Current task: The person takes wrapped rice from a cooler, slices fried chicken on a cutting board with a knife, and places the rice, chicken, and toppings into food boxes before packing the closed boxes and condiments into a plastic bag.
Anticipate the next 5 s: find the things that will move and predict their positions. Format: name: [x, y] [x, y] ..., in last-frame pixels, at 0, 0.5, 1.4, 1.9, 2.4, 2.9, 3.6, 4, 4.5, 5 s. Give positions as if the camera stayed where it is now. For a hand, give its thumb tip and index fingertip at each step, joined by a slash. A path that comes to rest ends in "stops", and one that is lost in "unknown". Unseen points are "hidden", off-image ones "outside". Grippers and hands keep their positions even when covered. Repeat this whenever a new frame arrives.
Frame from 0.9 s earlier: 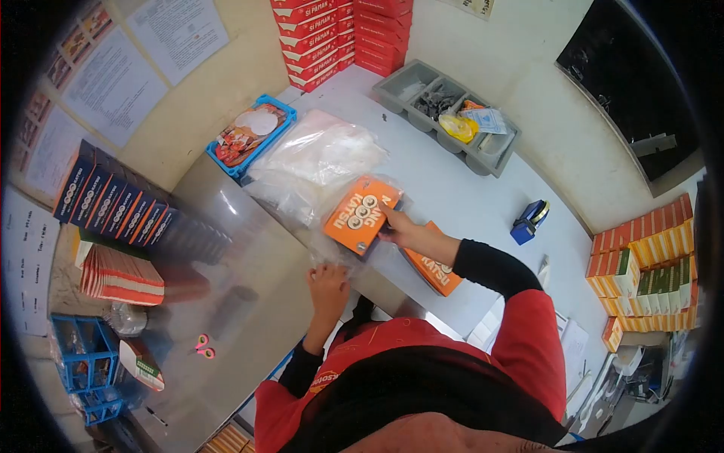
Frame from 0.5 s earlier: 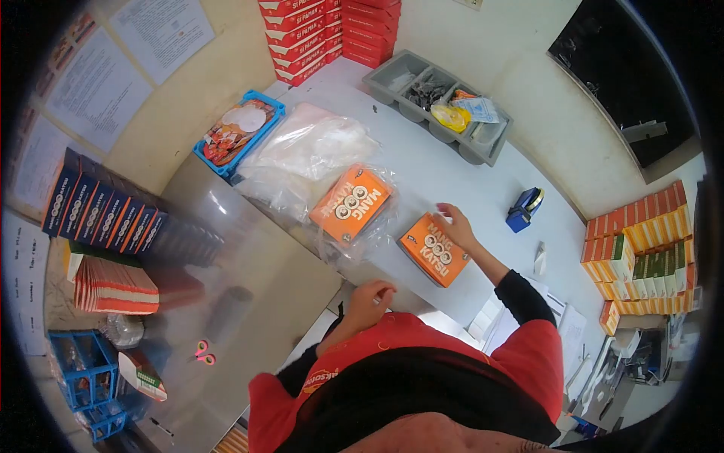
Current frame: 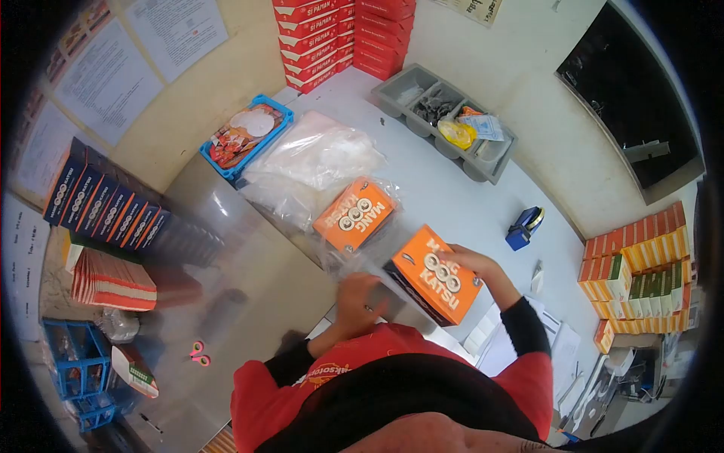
orange Mang Katsu food box: [437, 274] [357, 213] [361, 205] [358, 201] [354, 203] [385, 215] [459, 249] stops
large clear plastic bag: [353, 230] [343, 230] [353, 223] [357, 215] [357, 208] [391, 209] [472, 243] [467, 246] [459, 245] [454, 232]
white paper receipt: [537, 279] [537, 279] [537, 279] [537, 279] [537, 279] [537, 279] [537, 279] [539, 253] hidden hidden
left hand: [389, 302]/[389, 278] [344, 273]/[342, 274] [372, 266]/[370, 247] [357, 245]/[337, 210] [356, 230]/[333, 204] [334, 199]/[340, 189] [449, 179]/[443, 183] [444, 174]/[437, 181] [430, 154]/[424, 168] [452, 128]/[453, 126]
right hand: [435, 253]/[426, 252] [373, 196]/[364, 199] [386, 204]/[382, 206] [372, 230]/[368, 225] [406, 165]/[416, 146] [483, 161]/[479, 178] [549, 282]/[552, 281] [552, 255]/[550, 256] [531, 232]/[538, 228] [460, 131]/[463, 132]

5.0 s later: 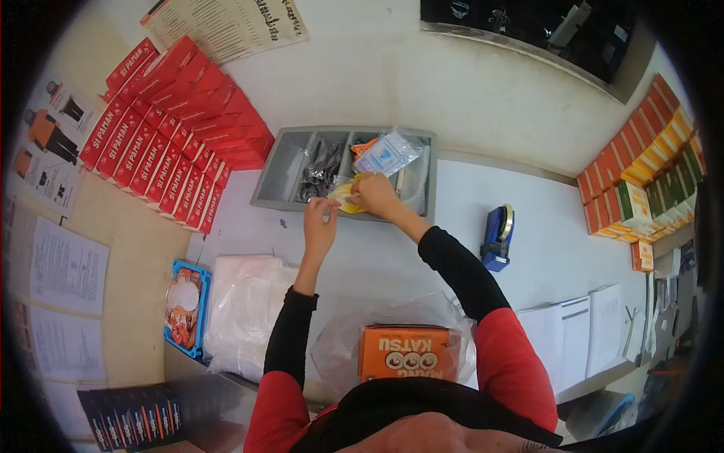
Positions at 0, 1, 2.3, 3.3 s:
small clear bag of plastic cutlery: [409, 183] [363, 193] [377, 185] [411, 170]
left hand: [336, 208]/[337, 204] [342, 192]/[346, 186] [351, 197]/[349, 188] [351, 205]/[351, 193]
right hand: [353, 195]/[359, 191] [365, 182]/[365, 189] [388, 164]/[385, 169] [406, 140]/[401, 138]

